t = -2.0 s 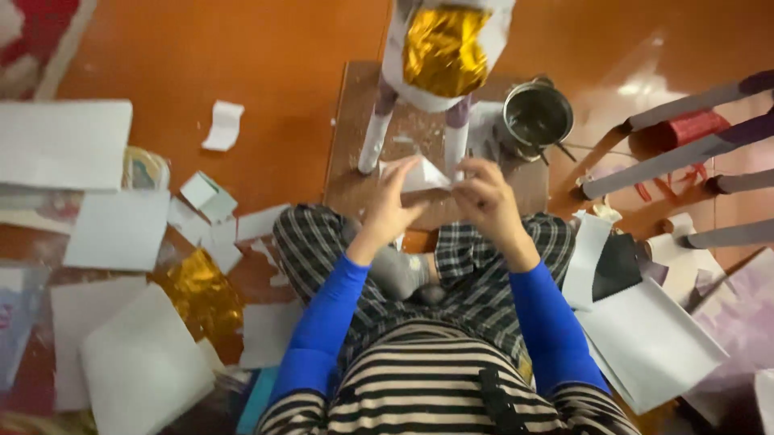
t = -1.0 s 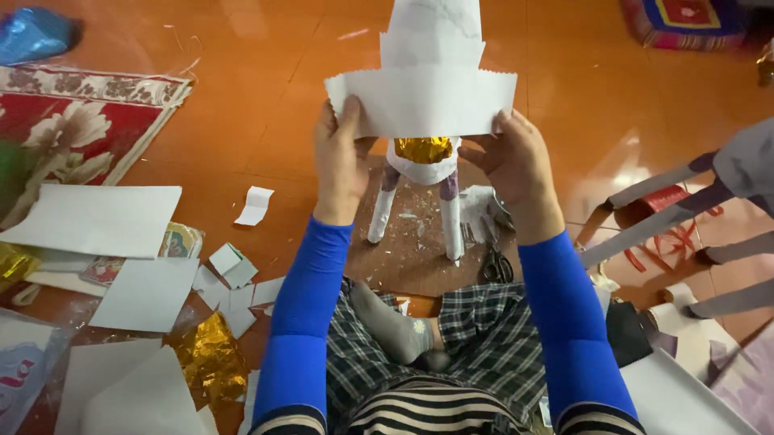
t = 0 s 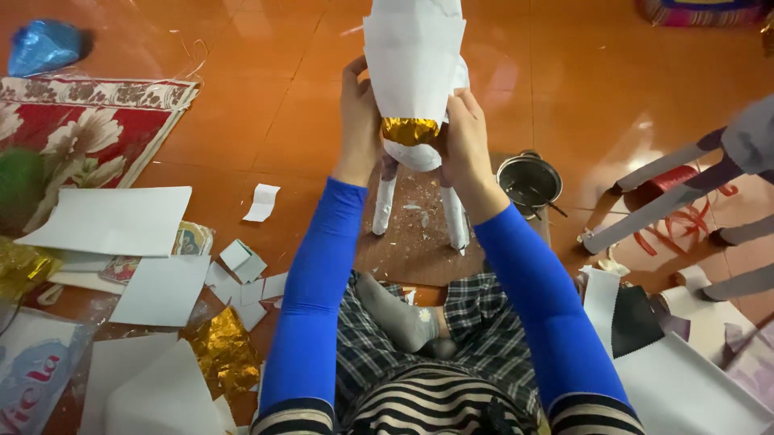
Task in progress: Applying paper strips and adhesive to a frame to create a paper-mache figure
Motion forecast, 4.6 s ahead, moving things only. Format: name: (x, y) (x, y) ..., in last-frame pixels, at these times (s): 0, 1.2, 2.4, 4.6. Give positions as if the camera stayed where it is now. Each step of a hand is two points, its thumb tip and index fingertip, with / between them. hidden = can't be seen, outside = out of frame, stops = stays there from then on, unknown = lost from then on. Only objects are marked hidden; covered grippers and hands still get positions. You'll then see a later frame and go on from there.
paper-mache horse figure: (414, 121) (419, 122) (420, 127) (411, 180)
white serrated paper strip: (411, 85) (421, 94) (423, 105) hidden
left hand: (387, 79)/(374, 58) (368, 68)/(406, 61) (373, 92)/(405, 81) (258, 373)/(258, 376)
right hand: (438, 101)/(447, 106) (460, 107)/(471, 69) (477, 118)/(480, 80) (460, 206)/(465, 204)

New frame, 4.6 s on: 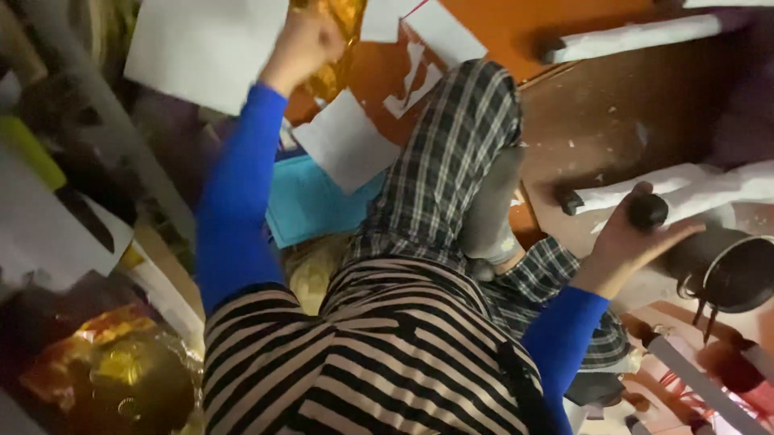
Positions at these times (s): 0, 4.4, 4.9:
paper-mache horse figure: (726, 121) (765, 149) (765, 149)
light blue paper sheet: (317, 203) (453, 159) (475, 160)
left hand: (332, 74)/(329, 77) (420, 94)/(426, 78) (446, 76)/(443, 75)

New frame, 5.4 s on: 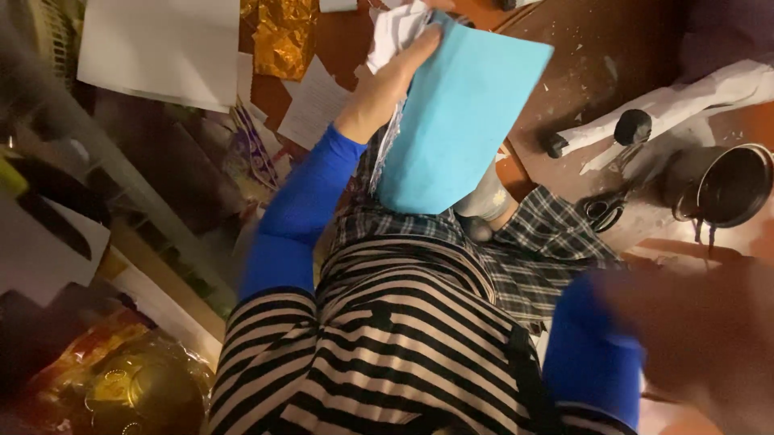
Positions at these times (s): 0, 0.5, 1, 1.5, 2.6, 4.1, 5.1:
light blue paper sheet: (460, 115) (428, 150) (497, 189) (513, 156) (553, 182) (603, 48) (535, 210)
crumpled white paper scrap: (394, 39) (387, 31) (420, 97) (461, 177) stops
left hand: (433, 31)/(462, 22) (420, 14)/(422, 46) (205, 97)/(175, 108) (502, 143)/(553, 66) (585, 139)/(586, 125) outside (535, 190)/(538, 186)
right hand: (644, 128)/(625, 40) (458, 73)/(462, 91) (626, 153)/(612, 160) (621, 111)/(609, 111) (615, 134)/(590, 154) (576, 268)/(567, 256) (590, 210)/(657, 205)

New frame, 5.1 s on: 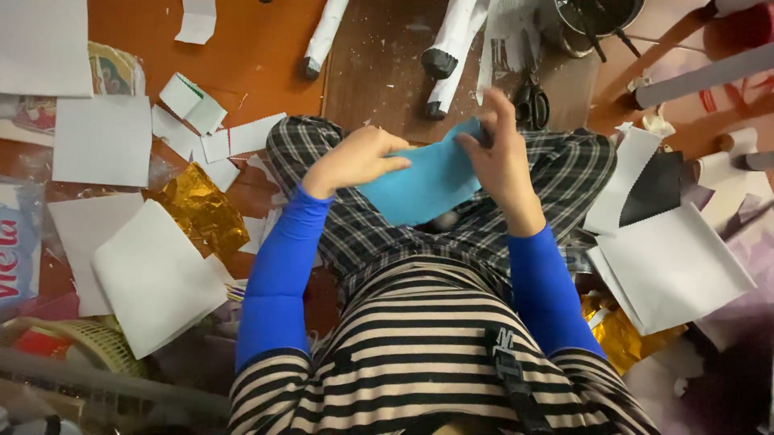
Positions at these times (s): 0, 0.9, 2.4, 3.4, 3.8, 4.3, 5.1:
paper-mache horse figure: (453, 30) (453, 30) (453, 30) (453, 30) (453, 30) (453, 30) outside
light blue paper sheet: (423, 179) (432, 151) (387, 140) (420, 166) (413, 162) (363, 145) (347, 124)
left hand: (408, 167)/(411, 160) (383, 135)/(382, 154) (368, 122)/(378, 118) (409, 160)/(413, 146) (407, 171)/(410, 155) (360, 150)/(356, 131) (344, 132)/(331, 110)
right hand: (463, 138)/(490, 92) (498, 118)/(481, 108) (496, 115)/(496, 121) (430, 160)/(443, 150) (444, 158)/(433, 157) (482, 73)/(483, 54) (516, 31)/(546, 6)

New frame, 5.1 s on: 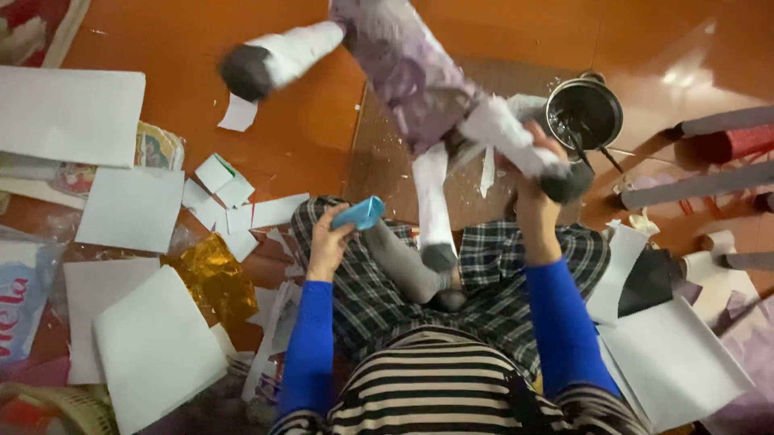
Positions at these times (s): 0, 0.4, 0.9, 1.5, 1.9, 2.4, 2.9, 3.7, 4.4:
paper-mache horse figure: (405, 73) (402, 134) (415, 138) (404, 135) (399, 132) (409, 134) (431, 175) (422, 176) (420, 175)
light blue paper sheet: (359, 214) (426, 197) (449, 204) hidden hidden hidden hidden hidden hidden
left hand: (357, 222)/(346, 201) (417, 201)/(419, 183) (443, 205)/(445, 210) (447, 179)/(447, 181) (443, 197)/(440, 189) (397, 167)/(386, 143) (266, 120)/(265, 122) (272, 106)/(272, 90) (278, 98)/(285, 102)
right hand: (513, 163)/(537, 146) (490, 224)/(511, 210) (508, 236)/(516, 212) (504, 233)/(519, 216) (490, 229)/(516, 211) (540, 197)/(553, 183) (573, 210)/(577, 214) (599, 202)/(595, 197) (572, 218)/(586, 204)

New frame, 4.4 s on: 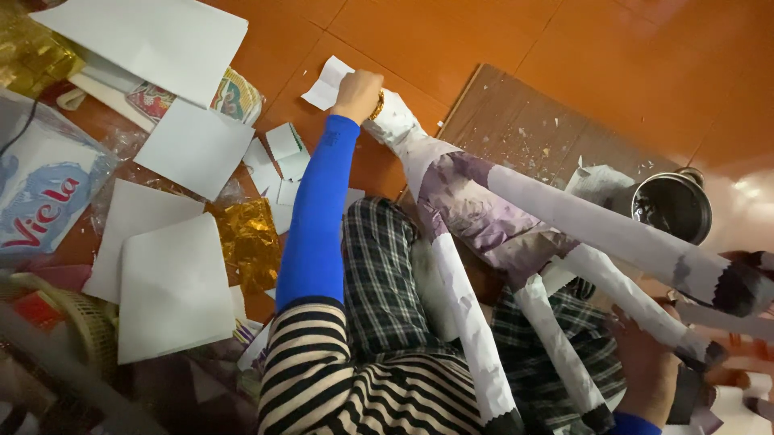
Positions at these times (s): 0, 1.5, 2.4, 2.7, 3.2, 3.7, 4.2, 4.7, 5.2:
paper-mache horse figure: (484, 215) (475, 219) (476, 218) (476, 216) (474, 218) (475, 216) (476, 217) (470, 220) (469, 220)
left hand: (367, 90)/(372, 96) (363, 99)/(359, 88) (359, 103)/(358, 99) (358, 107)/(357, 97) (358, 108)/(355, 102) (375, 109)/(379, 96) (367, 97)/(355, 88) (353, 104)/(356, 101) (355, 111)/(352, 106)
right hand: (623, 312)/(643, 303) (626, 316)/(635, 304) (606, 322)/(614, 315) (602, 319)/(617, 311) (608, 335)/(607, 313) (625, 315)/(636, 300) (644, 317)/(637, 300) (611, 318)/(612, 301) (597, 321)/(601, 311)

